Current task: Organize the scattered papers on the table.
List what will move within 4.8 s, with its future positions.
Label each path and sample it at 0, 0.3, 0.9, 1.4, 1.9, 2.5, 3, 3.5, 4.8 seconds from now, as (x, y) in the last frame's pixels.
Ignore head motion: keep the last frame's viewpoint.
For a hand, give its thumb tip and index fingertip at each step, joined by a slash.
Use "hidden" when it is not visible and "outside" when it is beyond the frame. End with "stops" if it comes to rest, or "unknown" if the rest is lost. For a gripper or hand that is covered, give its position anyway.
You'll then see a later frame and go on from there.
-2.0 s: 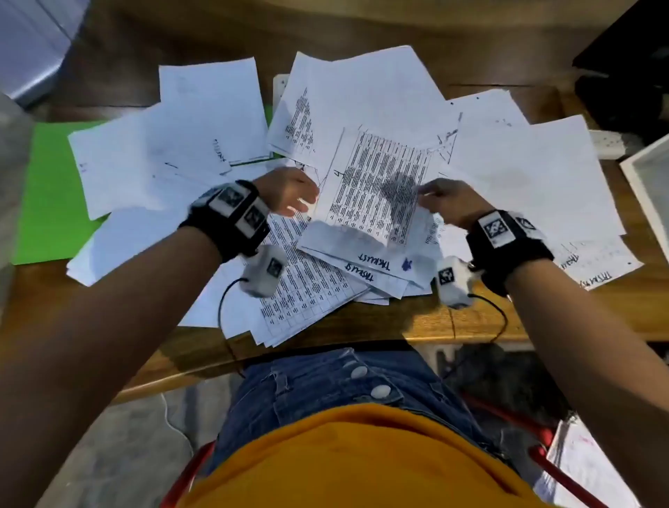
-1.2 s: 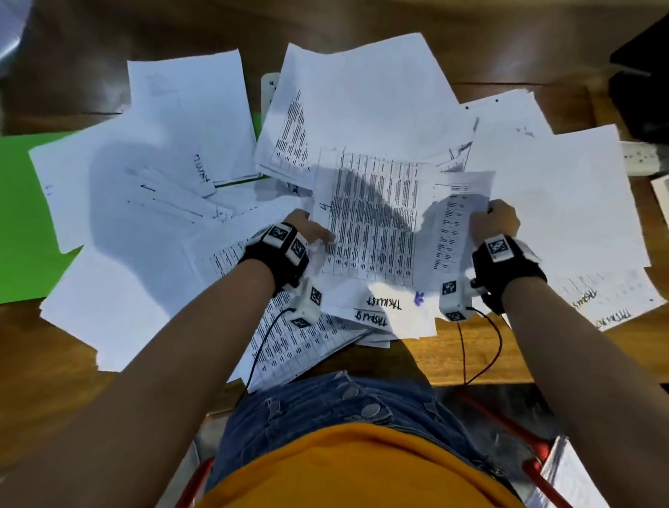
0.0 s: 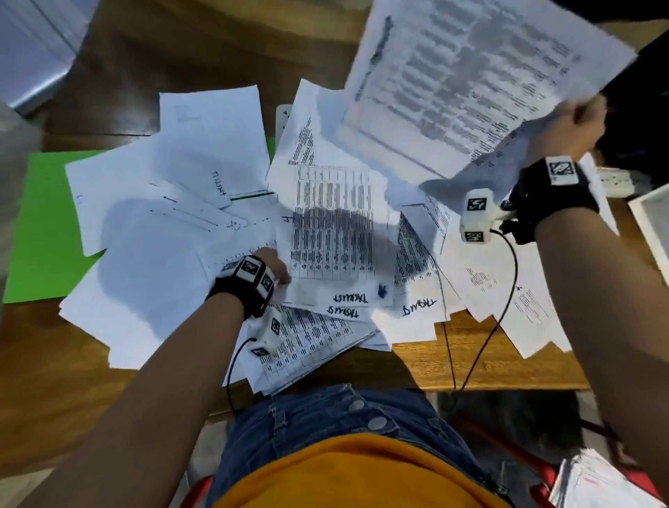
printed task list sheets with blue mark: (334, 236) (311, 256) hidden hidden hidden hidden hidden hidden hidden
printed sheet marked Admin Tasklist: (470, 89) (391, 192) (331, 238) (340, 248) (292, 212) (299, 181) (320, 190) (339, 259) (277, 245)
creased blank white sheets: (324, 131) (324, 131) (324, 131) (324, 131) (366, 89) (365, 79) (367, 79) (359, 122) (348, 156)
left hand: (291, 280)/(276, 271) (274, 230)/(276, 252) (306, 237)/(302, 238) (316, 251)/(304, 244) (262, 228)/(259, 213) (254, 181)/(256, 165) (283, 198)/(282, 189) (305, 267)/(296, 264) (259, 205)/(256, 227)
right hand: (572, 106)/(574, 102) (466, 127)/(460, 133) (355, 153)/(354, 137) (378, 239)/(403, 229) (409, 176)/(420, 171) (399, 172)/(416, 166) (416, 166)/(415, 168) (413, 224)/(412, 218) (402, 217)/(404, 215)

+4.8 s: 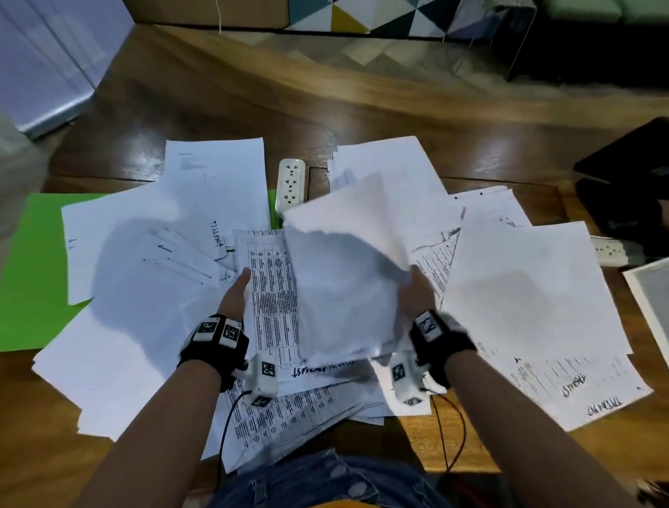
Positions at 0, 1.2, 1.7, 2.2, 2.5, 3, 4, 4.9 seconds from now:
creased blank white sheets: (345, 267) (288, 250) (285, 250) (292, 251) (296, 259) hidden hidden hidden
white paper bundle marked Page 35: (397, 173) (397, 173) (369, 154) (378, 119) (427, 69) (307, 245) (365, 263) (353, 298)
blank-topped bunch of white sheets: (533, 288) (533, 288) (533, 288) (533, 288) (533, 288) (533, 288) (533, 288) (478, 265)
left hand: (254, 262)/(250, 279) (259, 266)/(261, 258) (259, 265)/(254, 255) (263, 261)/(254, 253) (263, 245)/(254, 257) (254, 244)/(265, 260) (306, 273)/(291, 248) (291, 310)/(275, 288)
right hand: (398, 281)/(400, 277) (405, 204)/(451, 190) (398, 217)/(441, 193) (435, 169)/(437, 171) (471, 121)/(466, 129) (356, 260)/(383, 243) (524, 310)/(579, 324) (521, 301)/(515, 294)

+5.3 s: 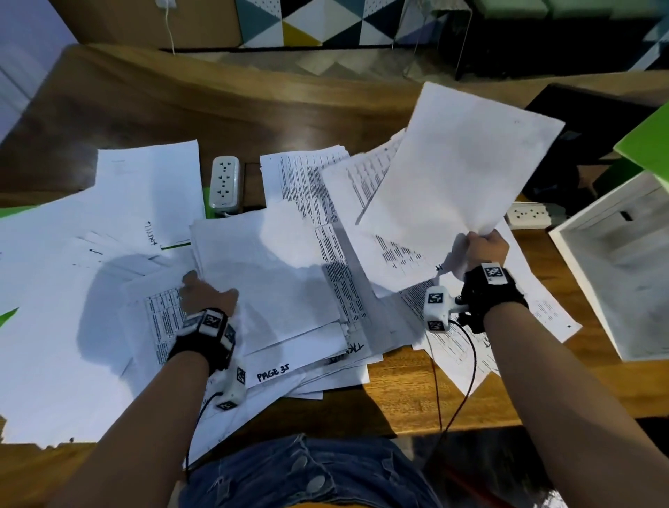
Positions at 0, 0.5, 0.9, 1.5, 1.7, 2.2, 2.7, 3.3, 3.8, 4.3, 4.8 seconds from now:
white paper bundle marked Page 35: (270, 281) (282, 353) stops
blank-topped bunch of white sheets: (450, 178) (347, 218) (293, 255) (277, 257) (267, 273) (272, 272) (276, 260) stops
blank sheet bunched with task lists: (465, 247) (465, 247) (465, 247) (465, 247) (465, 247) (465, 247) (468, 241) (460, 229) (448, 230) (448, 234) (410, 248)
left hand: (234, 291)/(196, 275) (250, 250)/(256, 256) (217, 292)/(210, 291) (214, 267)/(196, 273) (220, 272)/(186, 273) (241, 276)/(204, 261) (368, 277)/(354, 269) (394, 277)/(380, 281) (398, 285)/(387, 281) (397, 286)/(373, 272) (344, 234)/(334, 252)
right hand: (471, 237)/(469, 235) (388, 255)/(385, 257) (352, 263)/(350, 263) (346, 254)/(338, 250) (335, 280)/(337, 255) (329, 283)/(339, 244) (425, 291)/(465, 270) (465, 278)/(466, 277) (450, 276)/(450, 275) (448, 279)/(449, 275) (400, 265)/(414, 285)

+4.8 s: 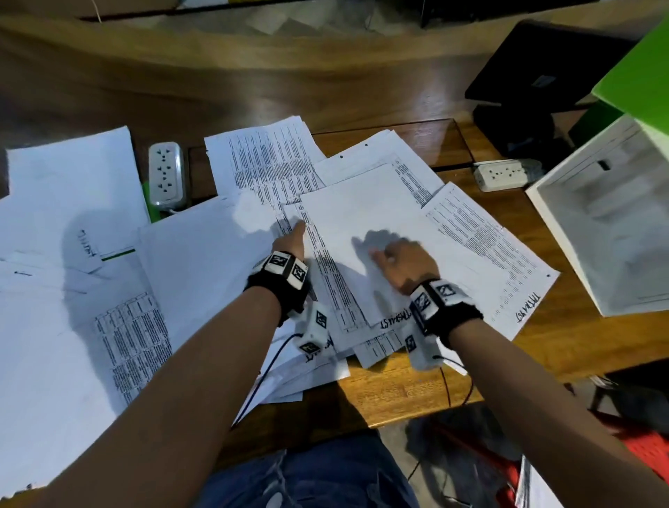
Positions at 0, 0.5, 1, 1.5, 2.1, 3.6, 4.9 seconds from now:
blank sheet bunched with task lists: (368, 241) (354, 247) (281, 245) (255, 257) (303, 350) (302, 346) (304, 351)
sheet titled Statements of Responsibility: (470, 278) (470, 278) (400, 238) (352, 198) (292, 258) (279, 259) (284, 276)
printed paper stack marked H.R: (491, 246) (491, 246) (491, 246) (491, 246) (491, 246) (380, 204) (411, 51)
left hand: (307, 220)/(300, 240) (324, 252)/(296, 252) (232, 255)/(221, 248) (226, 241)/(210, 253) (242, 261)/(233, 251) (239, 262)/(235, 253) (274, 203)/(235, 189)
right hand: (370, 247)/(388, 266) (410, 258)/(414, 231) (453, 209)/(445, 201) (424, 193)/(427, 190) (367, 246)/(368, 220) (406, 214)/(454, 170) (506, 44)/(497, 45)

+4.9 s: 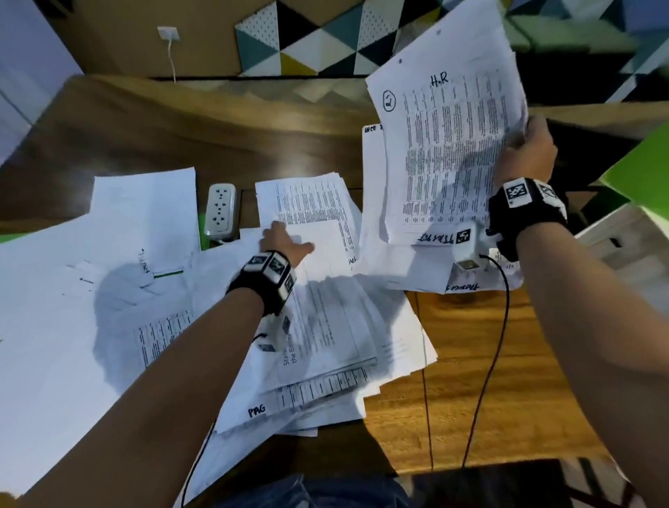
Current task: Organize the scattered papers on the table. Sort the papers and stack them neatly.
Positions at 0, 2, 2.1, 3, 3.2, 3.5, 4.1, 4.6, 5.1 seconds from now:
printed paper stack marked H.R: (450, 141) (267, 280) (265, 281) (242, 286) (249, 280) (243, 252) (252, 86) (234, 154) (246, 155)
left hand: (314, 244)/(281, 229) (260, 306)/(247, 296) (263, 305)/(260, 302) (243, 313)/(234, 305) (263, 300)/(237, 301) (257, 292)/(250, 279) (248, 169)/(237, 160) (267, 199)/(236, 180) (254, 195)/(243, 181)
right hand: (524, 139)/(516, 139) (343, 291)/(363, 276) (344, 290)/(362, 274) (337, 293)/(354, 272) (336, 293)/(351, 273) (329, 282)/(353, 257) (362, 147)/(369, 122) (352, 205)/(370, 172) (347, 203)/(349, 174)

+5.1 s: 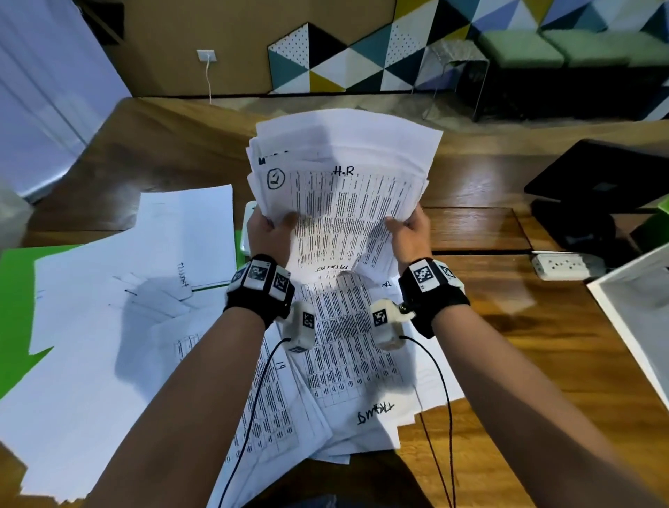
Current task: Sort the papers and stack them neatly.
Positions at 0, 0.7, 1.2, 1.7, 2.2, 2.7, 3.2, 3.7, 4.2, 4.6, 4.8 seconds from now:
printed paper stack marked H.R: (343, 209) (334, 247) (333, 264) (331, 248) (338, 253) (329, 248) (310, 242) (271, 340) (273, 333) (278, 317) (277, 324)
printed table sheets marked Tasklist: (347, 340) (347, 340) (347, 340) (347, 340) (347, 340) (347, 340) (347, 340) (347, 340) (338, 381) (391, 262) (355, 257)
left hand: (296, 217)/(285, 202) (310, 263)/(293, 242) (313, 266)/(298, 247) (301, 250)/(296, 235) (299, 258)/(292, 244) (300, 269)/(263, 254) (291, 268)/(275, 254) (226, 359)/(225, 345) (234, 352)/(224, 341) (242, 333)/(235, 321) (257, 327)/(240, 319)
right hand: (387, 225)/(389, 197) (348, 191)/(356, 96) (344, 228)/(318, 202) (345, 187)/(346, 148) (386, 293)/(389, 255) (371, 289)/(382, 259) (371, 270)/(358, 262) (387, 334)/(427, 310) (379, 332)/(389, 320) (454, 260)/(453, 254) (419, 249)/(423, 244)

